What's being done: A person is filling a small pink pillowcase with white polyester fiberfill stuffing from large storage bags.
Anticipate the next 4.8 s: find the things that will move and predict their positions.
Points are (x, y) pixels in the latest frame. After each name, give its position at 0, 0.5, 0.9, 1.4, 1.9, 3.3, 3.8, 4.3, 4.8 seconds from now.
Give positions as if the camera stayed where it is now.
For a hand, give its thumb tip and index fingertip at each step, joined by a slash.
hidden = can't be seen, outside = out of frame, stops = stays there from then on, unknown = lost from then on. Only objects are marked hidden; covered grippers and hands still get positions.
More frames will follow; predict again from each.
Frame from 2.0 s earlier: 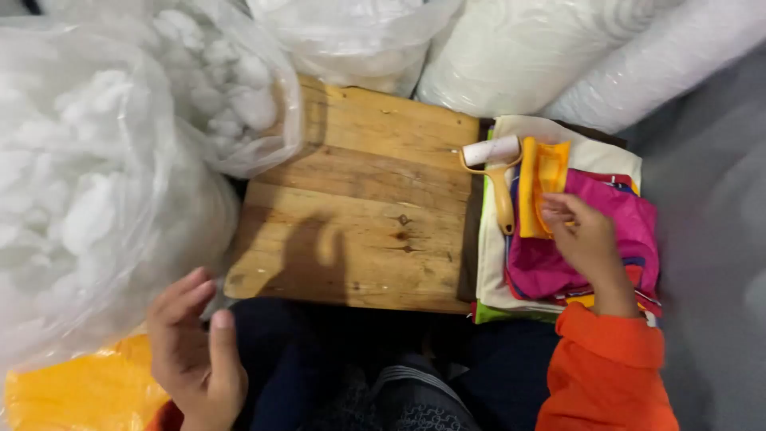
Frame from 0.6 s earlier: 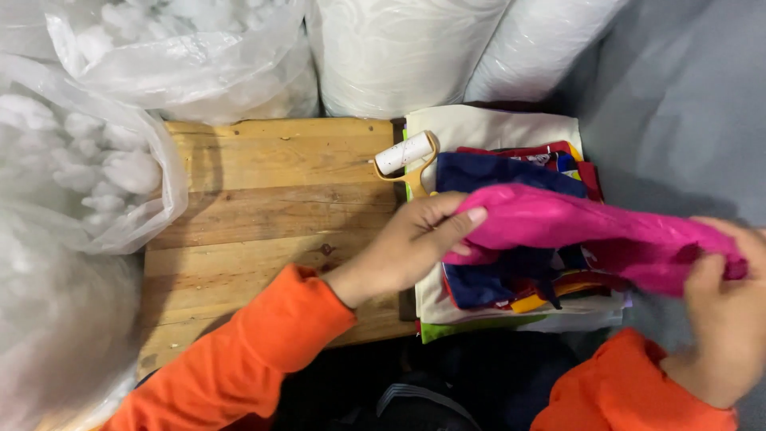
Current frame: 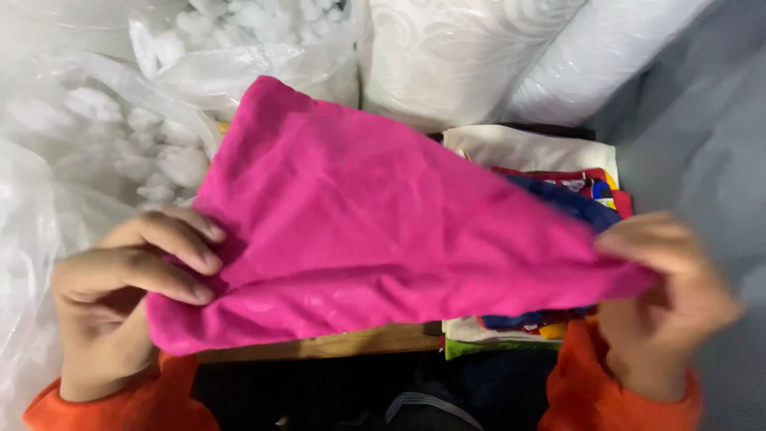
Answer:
pink pillowcase: (371, 227) (336, 248) (341, 254) (342, 247) (350, 236) (420, 234) (366, 266) (368, 281) (367, 282)
yellow fabric piece: (490, 195) (490, 195) (482, 240) (505, 213) stops
left hand: (182, 298)/(208, 300) (260, 320)/(289, 302) (356, 332)/(372, 318) (355, 278)/(359, 273) (351, 292)/(345, 248) (349, 285)/(349, 262) (335, 273)/(341, 247) (345, 321)/(343, 267) (324, 300)/(335, 285)
right hand: (614, 249)/(610, 244) (453, 235)/(480, 184) (513, 210)/(507, 197) (448, 253)/(445, 230) (429, 218)/(426, 213) (458, 169)/(453, 171) (373, 262)/(373, 255) (351, 293)/(347, 292) (400, 249)/(421, 245)

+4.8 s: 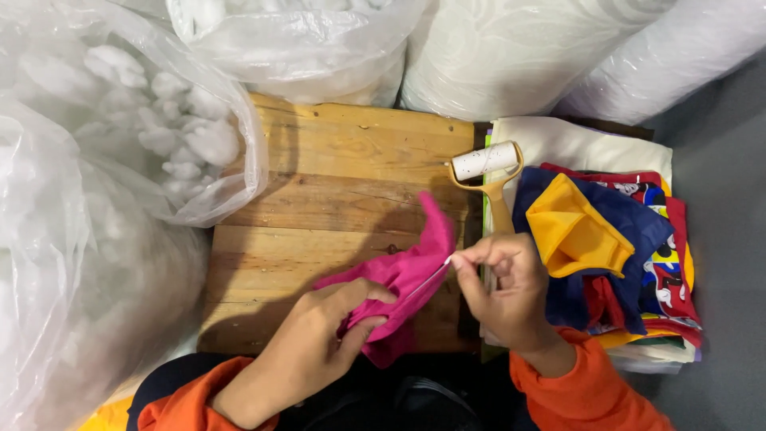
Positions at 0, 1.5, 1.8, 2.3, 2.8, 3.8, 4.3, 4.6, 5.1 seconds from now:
pink pillowcase: (401, 283) (384, 236) (370, 235) (387, 240) (389, 233) (399, 235) (400, 237) (387, 234) (387, 242)
left hand: (379, 318)/(392, 303) (316, 243)/(301, 209) (332, 275)/(310, 233) (331, 276)/(332, 229) (331, 226)/(345, 202) (311, 200)/(329, 180) (370, 282)/(343, 207) (330, 201)/(337, 228) (295, 201)/(309, 173)
right hand: (458, 262)/(486, 261) (525, 263)/(502, 247) (483, 272)/(478, 252) (469, 247)/(467, 246) (483, 207)/(475, 203) (494, 242)/(487, 177) (467, 217)/(459, 208) (450, 227)/(438, 215) (483, 214)/(478, 163)

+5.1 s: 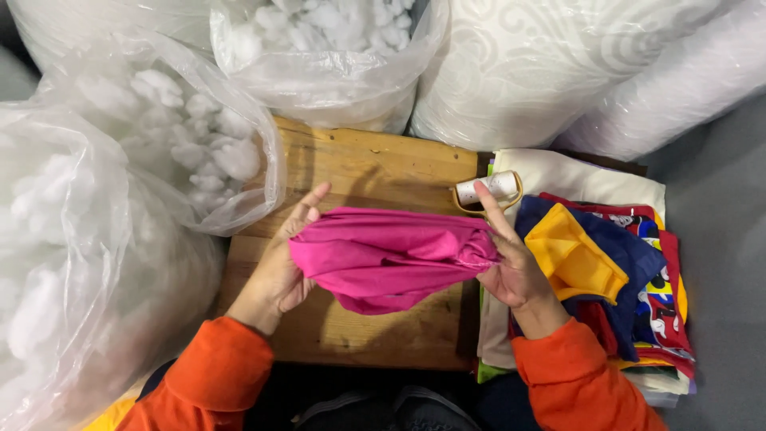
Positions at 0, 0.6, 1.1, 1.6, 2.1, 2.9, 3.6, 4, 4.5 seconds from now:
left hand: (310, 213)/(323, 188) (354, 251)/(341, 201) (332, 226)/(354, 192) (327, 243)/(308, 202) (329, 244)/(351, 237) (341, 267)/(345, 232) (337, 280)/(356, 232) (382, 260)/(390, 258) (369, 274)/(347, 269)
right hand: (482, 233)/(480, 186) (449, 270)/(486, 196) (480, 248)/(472, 205) (451, 251)/(473, 235) (432, 256)/(425, 243) (443, 264)/(434, 245) (420, 287)/(424, 258) (405, 263)/(409, 253) (418, 262)/(417, 251)

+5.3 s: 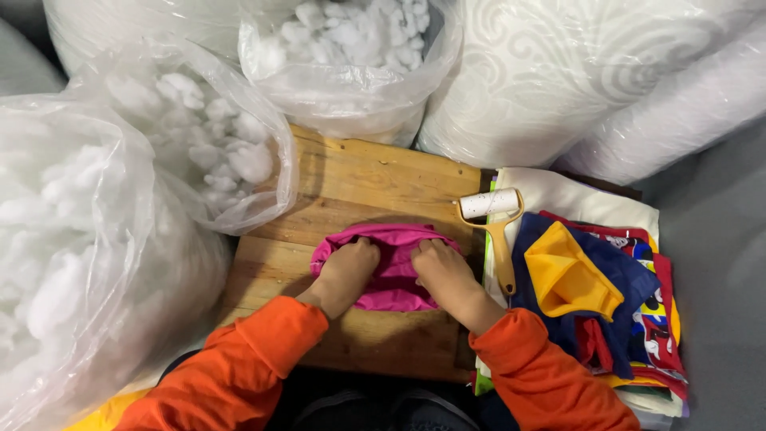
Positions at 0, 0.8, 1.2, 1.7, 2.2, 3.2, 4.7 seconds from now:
large handful of white fiberfill: hidden hidden (362, 41) (363, 31) (355, 39) (402, 171) (403, 270)
left hand: (362, 270)/(366, 257) (359, 94)/(348, 20) (342, 72)/(352, 62) (360, 84)/(352, 64) (312, 51)/(327, 30) (425, 241)/(436, 100) (358, 263)/(360, 268)
right hand: (424, 281)/(423, 266) (371, 97)/(357, 29) (379, 82)/(367, 72) (353, 78)/outside (383, 51)/(380, 46) (413, 190)/(407, 174) (438, 280)/(432, 264)

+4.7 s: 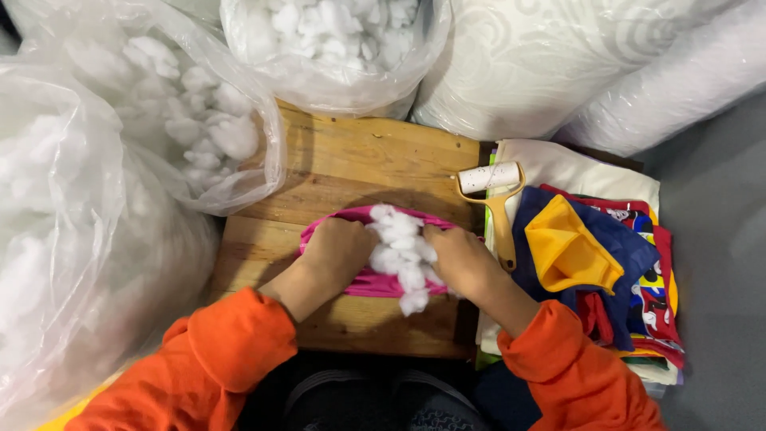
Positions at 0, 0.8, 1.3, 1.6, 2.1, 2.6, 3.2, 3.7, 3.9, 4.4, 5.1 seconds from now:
large handful of white fiberfill: (401, 251) (394, 262) (404, 239) (383, 251) (391, 255) (378, 258) (378, 258) (384, 260) (384, 260) (391, 262) (384, 260)
left hand: (354, 245)/(356, 251) (366, 248)/(377, 247) (392, 264)/(390, 208) (364, 260)/(381, 234) (374, 271)/(371, 248) (308, 189)/(321, 169) (327, 205)/(333, 194) (359, 266)/(374, 229) (364, 279)/(361, 270) (372, 271)/(366, 254) (355, 281)/(347, 274)
right hand: (438, 261)/(430, 244) (406, 272)/(395, 251) (399, 241)/(431, 221) (398, 264)/(388, 255) (420, 250)/(415, 237) (401, 339)/(403, 340) (394, 234)/(400, 235) (385, 298)/(387, 289) (394, 291)/(396, 280) (407, 267)/(406, 262) (387, 292)/(390, 280)

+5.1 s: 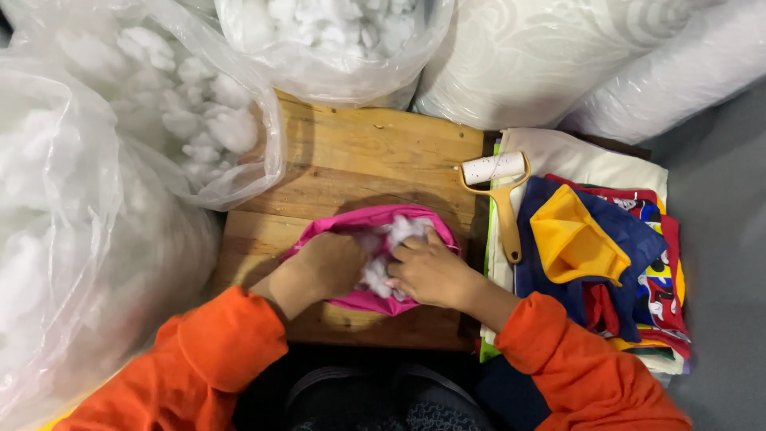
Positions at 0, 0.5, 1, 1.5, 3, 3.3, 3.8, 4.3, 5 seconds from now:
large handful of white fiberfill: (388, 254) (396, 250) (393, 249) (383, 249) (375, 244) (375, 244) (375, 244) hidden hidden
small handful of white fiberfill: hidden hidden hidden hidden hidden (213, 154) (304, 147) (404, 256) (399, 251)
left hand: (359, 274)/(350, 268) (367, 249)/(367, 245) (368, 257)/(370, 247) (357, 260)/(359, 257) (286, 275)/(282, 261) (280, 248)/(284, 231) (326, 198)/(228, 111) (374, 267)/(414, 214) (356, 251)/(363, 253)
right hand: (391, 286)/(393, 273) (410, 275)/(416, 271) (397, 255)/(402, 249) (384, 276)/(395, 266) (217, 178)/(177, 139) (225, 153)/(221, 140) (314, 176)/(307, 157) (410, 266)/(406, 229) (423, 268)/(415, 255)

